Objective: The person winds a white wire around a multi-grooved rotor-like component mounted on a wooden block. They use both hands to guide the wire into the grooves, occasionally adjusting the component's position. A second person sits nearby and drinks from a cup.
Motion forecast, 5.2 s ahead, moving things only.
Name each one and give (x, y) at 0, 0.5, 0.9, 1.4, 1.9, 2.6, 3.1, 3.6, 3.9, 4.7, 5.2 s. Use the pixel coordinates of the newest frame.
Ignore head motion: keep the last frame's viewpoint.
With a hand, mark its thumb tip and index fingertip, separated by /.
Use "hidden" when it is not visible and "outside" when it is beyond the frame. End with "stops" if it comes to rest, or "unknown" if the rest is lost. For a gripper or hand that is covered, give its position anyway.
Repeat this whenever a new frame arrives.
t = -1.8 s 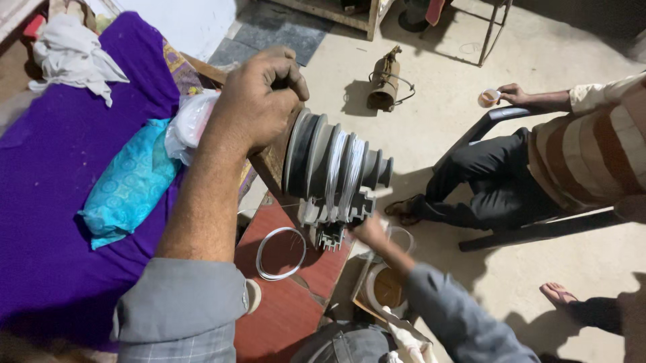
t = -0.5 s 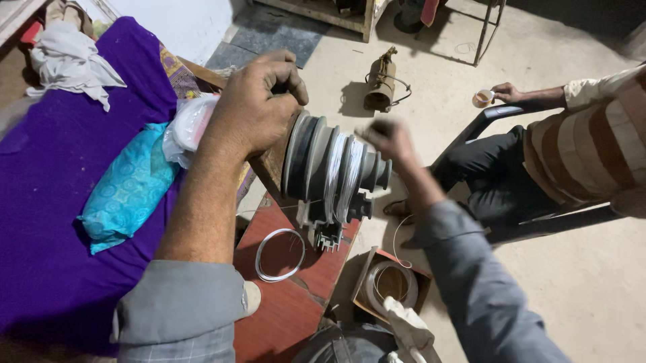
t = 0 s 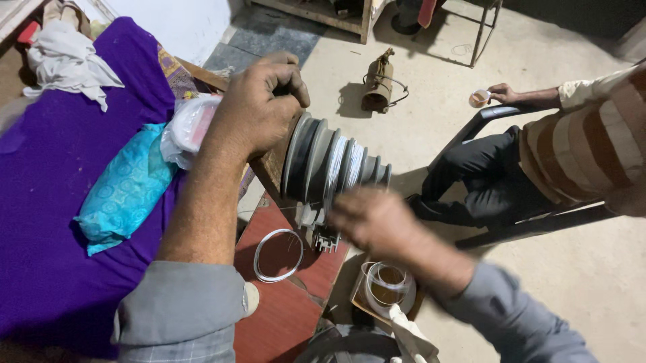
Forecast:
grey grooved winding form on wooden block: (316, 169) (312, 170) (313, 167) (311, 162) (316, 157) (314, 166) (315, 164) (315, 173) (307, 174) (305, 177) (312, 175)
white winding wire: (386, 276) (377, 276) (384, 275) (385, 252) (376, 258) (380, 262) (384, 254) (383, 250) (376, 262) (376, 264) (373, 276)
left hand: (294, 105)/(302, 106) (286, 104)/(292, 102) (283, 100)/(290, 95) (277, 89)/(288, 90) (281, 82)/(287, 84) (288, 97)/(294, 93) (285, 98)/(292, 93) (291, 110)/(300, 109) (283, 107)/(292, 105) (279, 113)/(288, 110) (292, 105)/(298, 108)
right hand: (343, 222)/(335, 212) (342, 216)/(342, 212) (340, 223)/(340, 216) (343, 142)/(359, 129) (344, 195)/(372, 190) (354, 170)/(351, 168) (331, 235)/(332, 234) (363, 122)/(369, 121) (336, 228)/(338, 225) (348, 185)/(348, 182) (341, 225)/(341, 213)

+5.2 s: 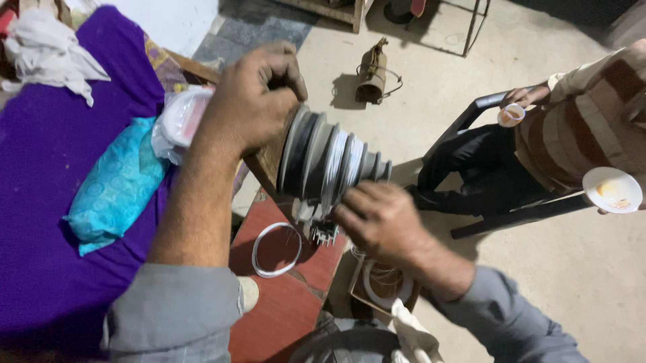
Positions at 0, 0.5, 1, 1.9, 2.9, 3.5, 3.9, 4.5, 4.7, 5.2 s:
grey grooved winding form on wooden block: (313, 166) (306, 172) (302, 168) (306, 161) (294, 175) (302, 178) (301, 179) (305, 184) (305, 184) (289, 193)
white winding wire: (376, 267) (373, 255) (380, 243) (364, 251) (372, 254) (367, 244) (376, 203) (391, 212) (399, 221) (375, 280)
left hand: (291, 96)/(297, 98) (281, 107)/(289, 105) (272, 102)/(280, 100) (276, 90)/(285, 85) (266, 112)/(281, 109) (286, 107)/(292, 103) (294, 123)/(319, 103) (282, 148)/(305, 132) (307, 170)/(287, 132) (271, 204)/(284, 162)
right hand: (342, 217)/(341, 205) (344, 191)/(340, 193) (332, 252)/(338, 249) (371, 198)/(370, 197) (342, 178)/(341, 176) (379, 96)/(383, 101) (401, 91)/(417, 85) (420, 154)/(433, 149) (420, 197)/(425, 191) (397, 311)/(381, 275)

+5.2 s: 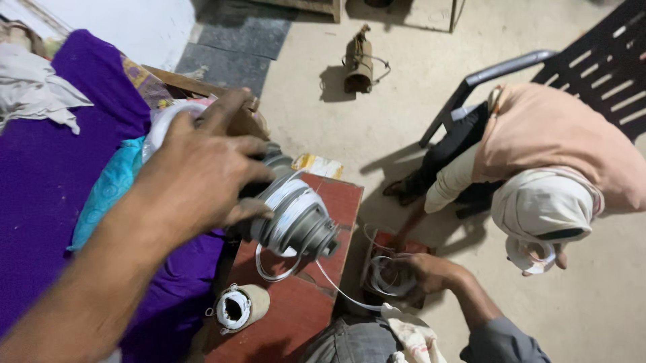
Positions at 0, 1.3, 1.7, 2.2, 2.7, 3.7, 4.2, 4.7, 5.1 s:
grey grooved winding form on wooden block: (281, 202) (265, 254) (269, 224) (283, 184) (306, 179) (293, 187) (289, 184) (299, 180) (288, 178)
white winding wire: (384, 274) (338, 285) (408, 241) (398, 223) (379, 222) (380, 211) (356, 281) (392, 229) (358, 237)
left hand: (263, 216)/(272, 171) (226, 290)/(237, 260) (237, 243)/(238, 199) (249, 121)/(268, 110) (283, 108)/(292, 100) (267, 118)/(288, 101) (253, 112)/(278, 93) (273, 110)/(297, 92) (264, 109)/(285, 89)
right hand: (410, 303)/(389, 268) (316, 232)/(315, 235) (324, 219)/(328, 227) (330, 216)/(330, 222) (336, 243)/(339, 233) (340, 162)/(337, 162) (329, 231)/(332, 231) (335, 117)/(349, 111) (340, 196)/(337, 191)

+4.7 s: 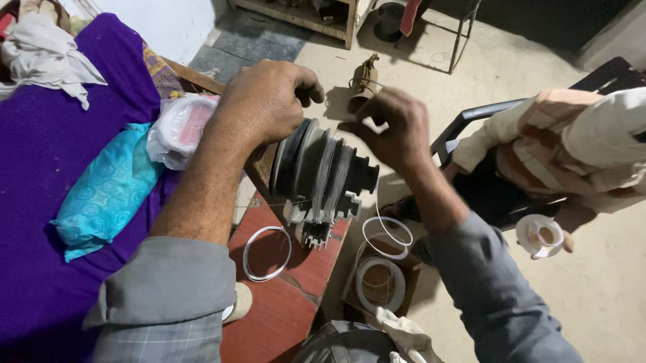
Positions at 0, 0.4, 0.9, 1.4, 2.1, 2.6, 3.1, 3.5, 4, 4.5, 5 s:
white winding wire: (387, 235) (348, 247) (364, 254) (355, 271) (373, 251) (345, 275) (387, 252) (356, 239) (351, 240) (389, 238) (425, 173)
left hand: (294, 108)/(318, 96) (287, 106)/(308, 91) (292, 97)/(316, 90) (295, 108)/(315, 94) (298, 105)/(321, 97) (277, 98)/(299, 90) (286, 102)/(310, 94) (291, 101)/(313, 91) (290, 107)/(310, 95) (290, 110)/(308, 96) (288, 107)/(302, 96)
right hand: (347, 125)/(361, 121) (335, 205)/(332, 200) (335, 197)/(338, 188) (340, 196)/(336, 197) (353, 125)/(366, 122) (326, 240)/(328, 239) (332, 129)/(348, 121) (342, 135)/(351, 141) (338, 149)/(342, 154) (337, 152)/(342, 157) (332, 154)/(336, 162)

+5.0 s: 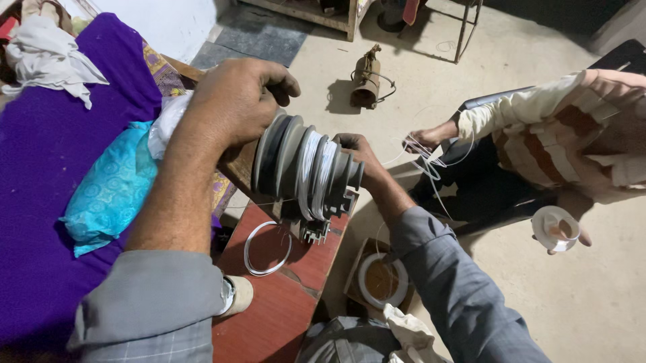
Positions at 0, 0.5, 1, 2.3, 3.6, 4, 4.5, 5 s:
grey grooved winding form on wooden block: (291, 171) (283, 170) (279, 167) (292, 165) (310, 165) (292, 167) stops
white winding wire: (424, 166) (445, 175) (449, 183) (447, 159) (437, 157) (423, 165) (393, 199) (394, 212)
left hand: (277, 102)/(292, 90) (254, 103)/(274, 87) (244, 100)/(270, 85) (265, 85)/(289, 80) (292, 89)/(319, 80) (266, 94)/(289, 84) (259, 88)/(282, 78) (269, 94)/(286, 85)
right hand: (330, 149)/(333, 156) (321, 150)/(326, 158) (321, 169)/(319, 165) (334, 142)/(336, 148) (327, 171)/(346, 155) (335, 152)/(336, 152) (319, 233)/(320, 227) (312, 166)/(320, 146)

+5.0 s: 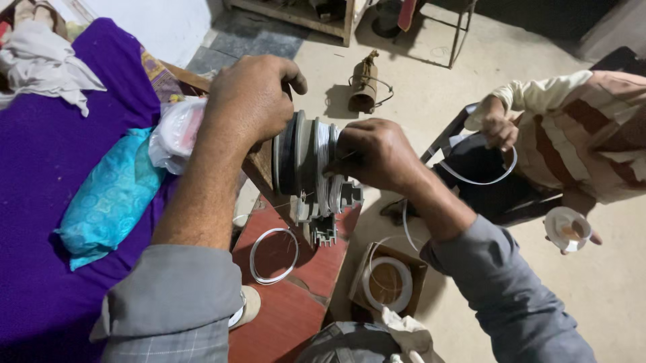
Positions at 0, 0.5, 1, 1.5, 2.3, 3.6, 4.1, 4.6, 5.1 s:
grey grooved winding form on wooden block: (306, 169) (303, 182) (298, 185) (298, 190) (290, 190) (282, 177) (292, 172) (304, 178) (292, 173)
white winding wire: (412, 217) (412, 199) (408, 201) (368, 221) (370, 219) (398, 238) (364, 222) (374, 253) (396, 272)
left hand: (284, 101)/(302, 91) (323, 151)/(308, 112) (306, 186)/(275, 122) (308, 188)/(271, 132) (299, 196)/(270, 132) (266, 111)/(277, 104) (262, 94)/(283, 87) (280, 104)/(295, 100) (263, 92)/(282, 86)
right hand: (328, 172)/(336, 153) (333, 164)/(339, 153) (339, 179)/(337, 161) (337, 170)/(343, 160) (331, 163)/(326, 151) (329, 205)/(325, 200) (322, 247)/(320, 239) (341, 124)/(350, 127) (320, 251)/(319, 236)

